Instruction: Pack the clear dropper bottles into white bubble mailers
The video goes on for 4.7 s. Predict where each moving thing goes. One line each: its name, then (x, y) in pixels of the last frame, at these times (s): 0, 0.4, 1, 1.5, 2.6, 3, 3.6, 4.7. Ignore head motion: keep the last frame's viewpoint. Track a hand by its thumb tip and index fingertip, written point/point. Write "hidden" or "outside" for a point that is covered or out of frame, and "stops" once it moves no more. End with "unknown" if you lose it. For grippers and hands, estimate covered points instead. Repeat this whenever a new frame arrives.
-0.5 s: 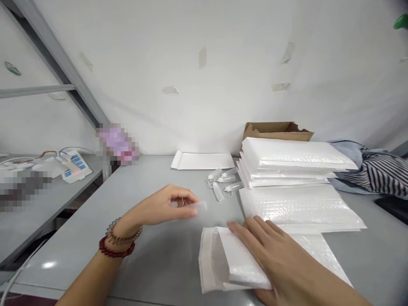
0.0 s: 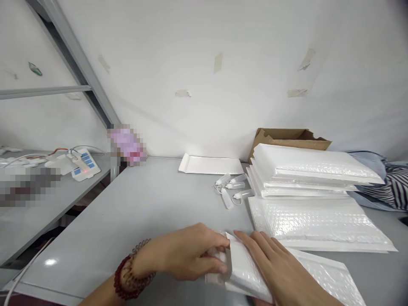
white bubble mailer: (268, 272) (270, 270) (269, 273) (274, 275) (271, 271) (267, 274) (269, 274) (275, 279)
clear dropper bottle: (242, 195) (242, 195) (242, 195) (242, 195) (242, 195) (242, 195) (242, 195) (218, 202)
left hand: (225, 274)/(222, 274) (225, 266)/(226, 280) (214, 204)/(217, 205) (223, 197)/(226, 203) (225, 259)/(223, 268) (225, 267)/(218, 267) (215, 253)/(216, 268) (216, 208)/(211, 209)
right hand: (266, 290)/(233, 237) (265, 292)/(233, 241) (259, 296)/(232, 233) (261, 298)/(233, 232) (261, 290)/(232, 231) (261, 291)/(234, 232) (259, 297)/(231, 233) (257, 301)/(232, 231)

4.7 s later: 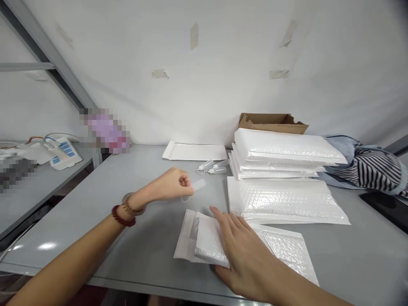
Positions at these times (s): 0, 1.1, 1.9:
white bubble mailer: (239, 247) (221, 256) (236, 251)
clear dropper bottle: (196, 185) (169, 253) hidden
left hand: (194, 191)/(189, 192) (154, 263)/(148, 260) (209, 244)/(193, 254)
right hand: (223, 265)/(206, 211) (222, 278)/(207, 220) (220, 275)/(195, 224)

